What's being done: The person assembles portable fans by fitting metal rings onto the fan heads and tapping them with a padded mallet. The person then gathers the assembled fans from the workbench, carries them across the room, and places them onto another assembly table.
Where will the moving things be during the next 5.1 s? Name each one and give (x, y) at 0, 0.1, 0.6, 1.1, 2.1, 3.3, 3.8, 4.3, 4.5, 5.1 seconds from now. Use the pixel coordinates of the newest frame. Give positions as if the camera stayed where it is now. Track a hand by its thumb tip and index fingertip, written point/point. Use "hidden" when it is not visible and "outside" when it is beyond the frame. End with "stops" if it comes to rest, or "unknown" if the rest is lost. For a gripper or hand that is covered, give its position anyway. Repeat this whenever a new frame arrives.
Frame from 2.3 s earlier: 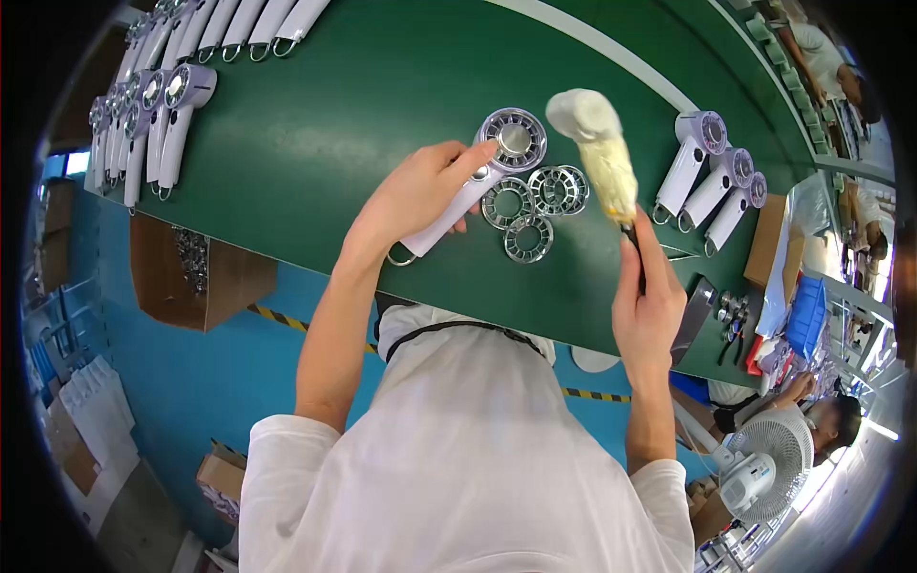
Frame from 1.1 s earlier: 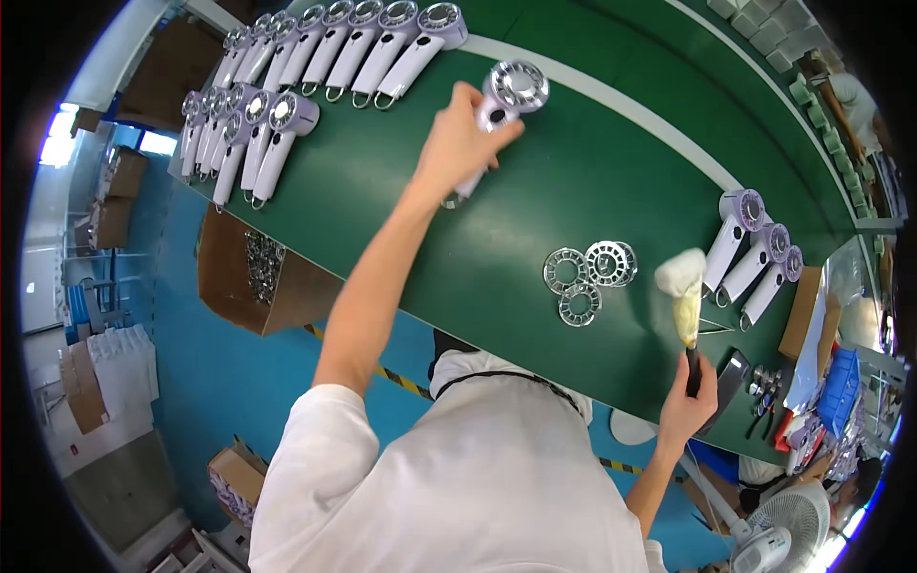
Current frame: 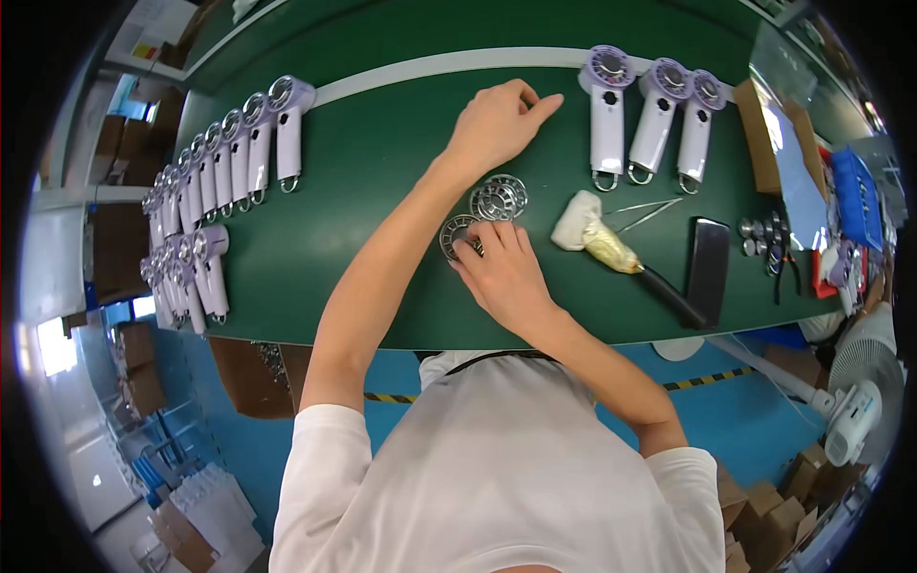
padded mallet with black handle: (616, 254) (616, 254) (616, 254) (616, 254) (616, 254) (599, 179) (546, 204) (526, 163) (488, 165) (536, 145)
lavender handheld fan: (608, 117) (608, 117) (543, 58) (426, 238) (410, 252) (393, 244) stops
chrome slotted ring: (460, 236) (473, 240) (483, 215) (486, 186) (473, 233) (423, 190) stops
left hand: (560, 103)/(529, 109) (595, 104)/(552, 102) (567, 44)/(539, 46) (463, 234)/(455, 226) (443, 252)/(445, 256) (413, 208)/(421, 235) (418, 206)/(425, 235) (416, 208)/(423, 236) (422, 208)/(428, 230) (417, 206)/(424, 237)
right hand: (462, 268)/(463, 248) (474, 265)/(475, 245) (480, 252)/(466, 230) (501, 177)/(504, 152) (473, 230)/(463, 161) (604, 237)/(609, 220) (557, 254)/(553, 225) (541, 222)/(541, 188) (512, 204)/(506, 173) (538, 207)/(538, 172)

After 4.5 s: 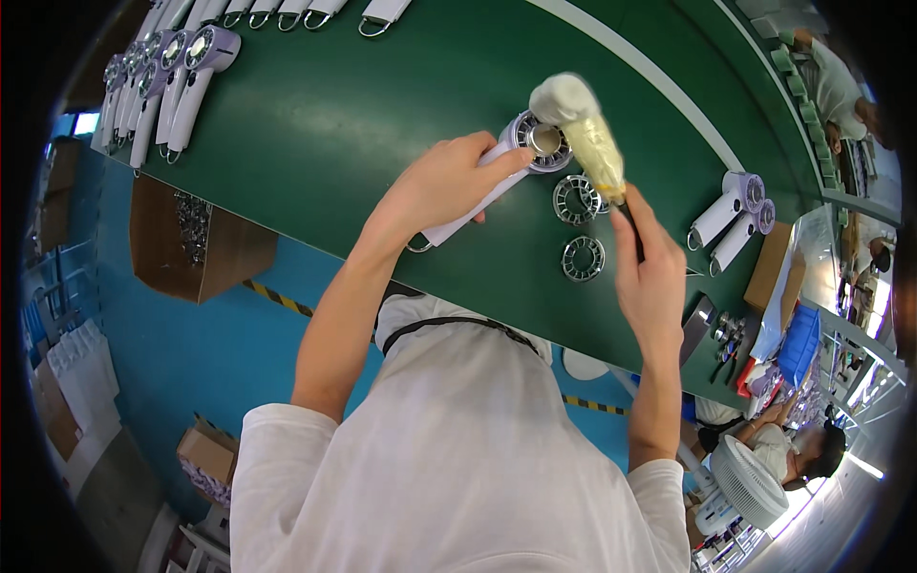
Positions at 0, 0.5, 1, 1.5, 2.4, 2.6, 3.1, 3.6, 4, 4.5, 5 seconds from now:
padded mallet with black handle: (598, 155) (652, 171) (626, 186) (641, 193) (627, 216) (615, 216) (669, 261) (645, 283) stops
lavender handheld fan: (497, 172) (499, 173) (495, 175) (495, 175) (495, 175) (494, 176) (501, 116) outside outside (448, 6) (448, 6)
lavender handheld fan: (722, 211) (722, 211) (722, 211) (722, 211) (722, 211) (722, 211) (722, 211) (722, 211) (725, 206) (607, 168) (499, 193)
chrome slotted ring: (543, 140) (545, 138) (544, 139) (546, 139) (547, 139) (547, 139) (560, 104) outside outside outside hidden
left hand: (528, 154)/(498, 173) (532, 152)/(493, 178) (528, 152)/(492, 178) (529, 151)/(493, 177) (530, 152)/(493, 177) (530, 151)/(493, 176) (523, 140)/(485, 102) outside outside (614, 173)/(608, 157) (509, 196)/(516, 183)
right hand: (628, 215)/(636, 185) (646, 231)/(658, 202) (638, 249)/(652, 218) (645, 253)/(658, 222) (633, 276)/(646, 246) (626, 274)/(638, 246) (659, 303)/(668, 298) (659, 315)/(673, 309) (695, 204)/(719, 217) (560, 217)/(624, 173) (583, 202)/(599, 191)

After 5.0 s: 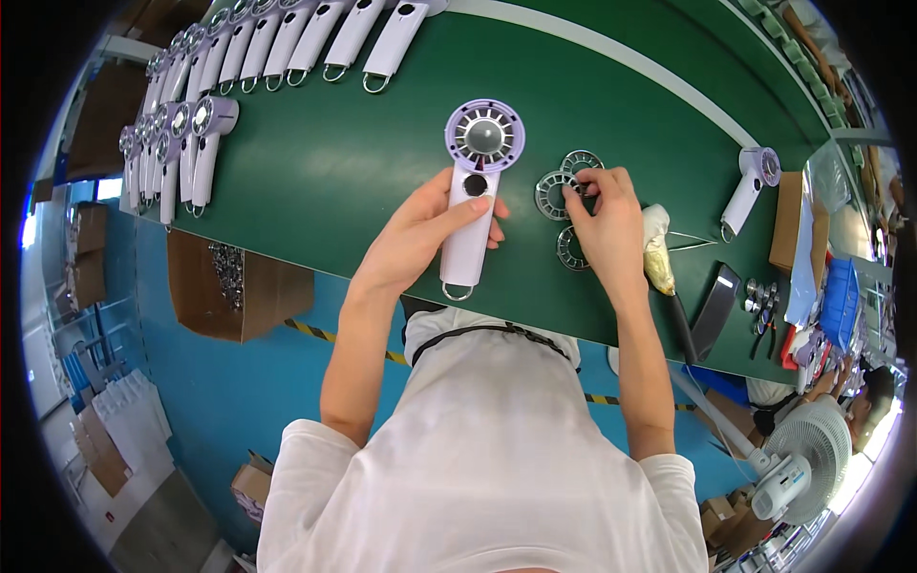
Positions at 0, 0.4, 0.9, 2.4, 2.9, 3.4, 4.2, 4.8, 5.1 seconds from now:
padded mallet with black handle: (661, 269) (661, 269) (661, 269) hidden (657, 266) (608, 167) (611, 160) (628, 182) (647, 191)
lavender handheld fan: (473, 198) (489, 209) (508, 213) (531, 210) (477, 199) (496, 194) stops
chrome slotted ring: (559, 195) (604, 191) (607, 193) (571, 195) (512, 154) (528, 154) stops
left hand: (484, 198)/(494, 186) (505, 213)/(514, 191) (552, 230)/(511, 201) (541, 205)/(522, 212) (494, 171)/(488, 190) (508, 161)/(497, 191) stops
right hand: (571, 192)/(585, 178) (616, 200)/(609, 189) (627, 188)/(637, 157) (573, 221)/(580, 151) (662, 291)/(679, 281) (632, 212)/(635, 205) (630, 207)/(633, 195) (631, 228)/(636, 214) (639, 239)/(645, 223)

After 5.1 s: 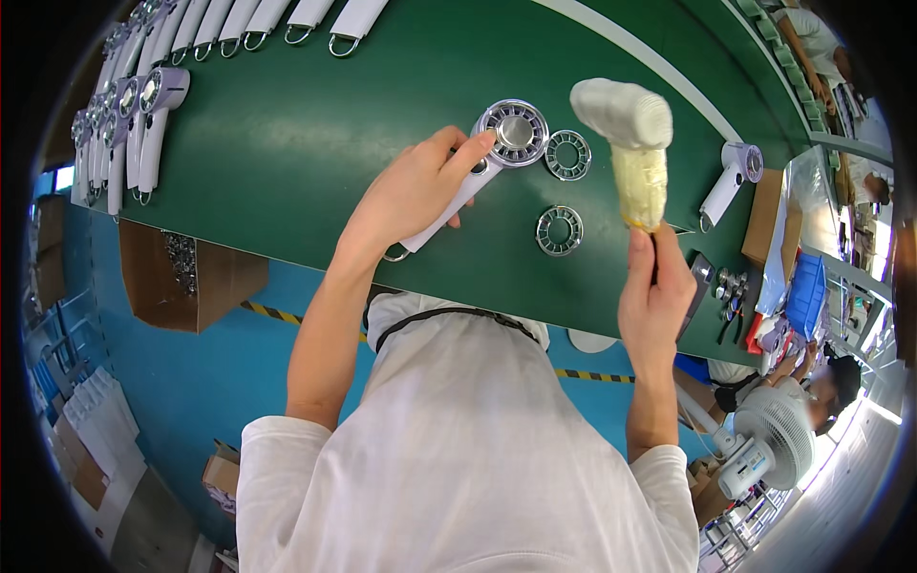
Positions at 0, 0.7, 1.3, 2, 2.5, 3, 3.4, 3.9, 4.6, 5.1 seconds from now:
padded mallet with black handle: (640, 183) (593, 165) (645, 223) (632, 256) stops
lavender handheld fan: (360, 17) (360, 17) (360, 17) outside (409, 20) stops
lavender handheld fan: (471, 175) (468, 179) (464, 166) outside hidden hidden hidden hidden hidden hidden
lavender handheld fan: (728, 185) (728, 185) (728, 185) (727, 185) (655, 163) (478, 188) (491, 198) (522, 231) (530, 220) (499, 213)
chrome slotted ring: (513, 132) (510, 136) (511, 121) outside outside stops
chrome slotted ring: (559, 231) (559, 231) (559, 231) (559, 231) (559, 231) (563, 239) (589, 238) (584, 211) (584, 221) (538, 171)
left hand: (491, 137)/(469, 172) (488, 139)/(468, 175) (488, 141)/(462, 143) outside (632, 148)/(606, 130) (501, 179)/(498, 176) (525, 203)/(510, 193) (557, 255)/(530, 235) (545, 225)/(518, 233) (511, 176)/(491, 218)
right hand: (625, 231)/(631, 214) (607, 218)/(615, 200) (633, 262)/(636, 253) (702, 193)/(722, 200) (616, 204)/(666, 167) (573, 235)/(583, 214) (599, 224)/(605, 203) (589, 196)/(591, 178) (580, 221)/(597, 143) (599, 243)/(629, 187)

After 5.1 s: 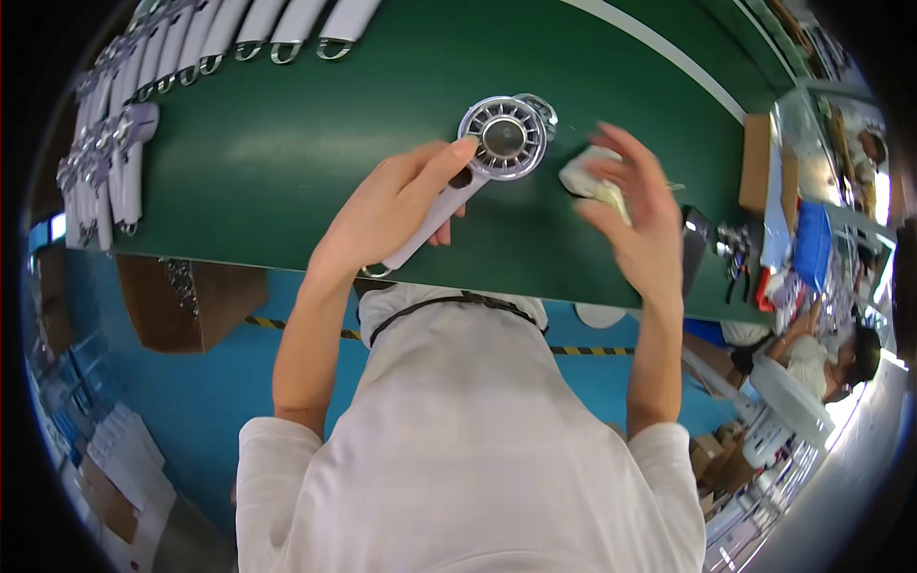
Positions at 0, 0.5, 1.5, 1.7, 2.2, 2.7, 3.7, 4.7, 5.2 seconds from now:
padded mallet with black handle: (613, 203) (638, 195) (557, 109) (623, 110) (573, 151) (577, 162) (722, 131) (730, 137) (730, 137)
lavender handheld fan: (461, 183) (432, 154) (425, 153) (426, 153) (427, 156) (427, 158) (427, 155) (420, 142) (319, 113)
chrome slotted ring: (503, 138) (478, 105) (480, 105) (480, 105) (477, 106) (473, 104) (437, 95) (442, 85) (374, 63)
left hand: (471, 145)/(461, 192) (463, 118)/(447, 161) (464, 119)/(449, 163) (465, 119)/(450, 163) (462, 119)/(448, 162) (460, 119)/(446, 162) (421, 110)/(421, 156) (447, 144)/(406, 128) (363, 115)/(348, 109)
right hand: (580, 206)/(605, 144) (632, 240)/(636, 229) (594, 166)/(597, 136) (620, 177)/(624, 144) (603, 213)/(610, 178) (599, 222)/(606, 188) (724, 168)/(733, 159) (584, 180)/(595, 156) (352, 166)/(374, 107)

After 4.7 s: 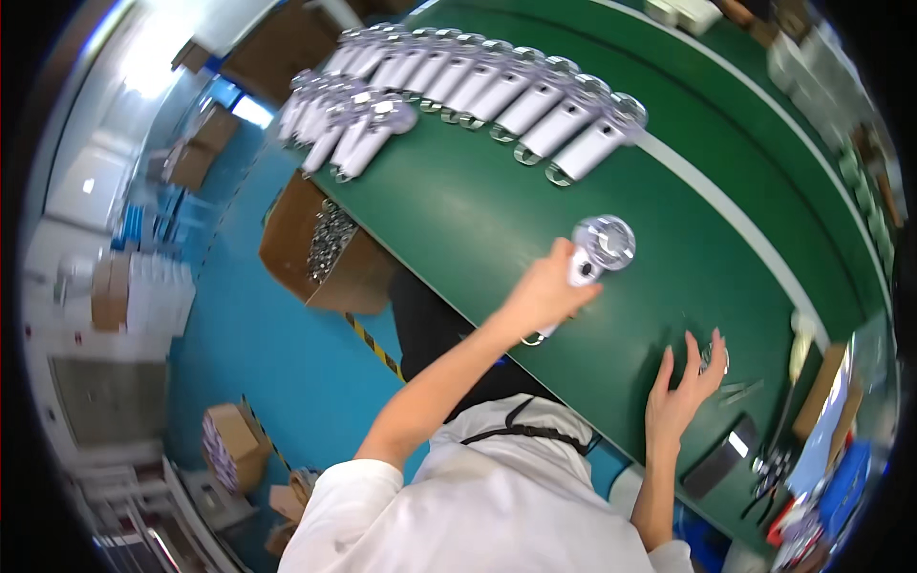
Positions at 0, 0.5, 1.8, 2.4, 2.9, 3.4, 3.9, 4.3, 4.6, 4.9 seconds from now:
lavender handheld fan: (580, 272) (549, 226) (421, 158) (449, 167) hidden hidden hidden hidden hidden hidden
chrome slotted ring: (609, 241) (578, 204) (440, 141) (464, 153) hidden hidden hidden hidden hidden hidden
bunch of lavender handheld fans: hidden hidden (382, 149) (393, 152) (378, 141) (345, 123) (250, 496) (201, 515) (186, 518) (177, 514)
left hand: (594, 284)/(573, 259) (552, 234)/(542, 223) (350, 167)/(343, 139) (362, 156)/(360, 137) (359, 144)/(373, 145) (329, 114)/(353, 126) (232, 475)/(258, 484) (197, 509)/(209, 515) (184, 515)/(194, 518) (173, 513)/(184, 517)
right hand: (673, 352)/(688, 335) (525, 264)/(559, 232) (371, 163)/(413, 158) (401, 168)/(437, 173) (374, 140)/(396, 154) (338, 115)/(376, 136) (234, 482)/(259, 494) (195, 508)/(202, 509) (178, 511)/(183, 512) (172, 509)/(176, 508)

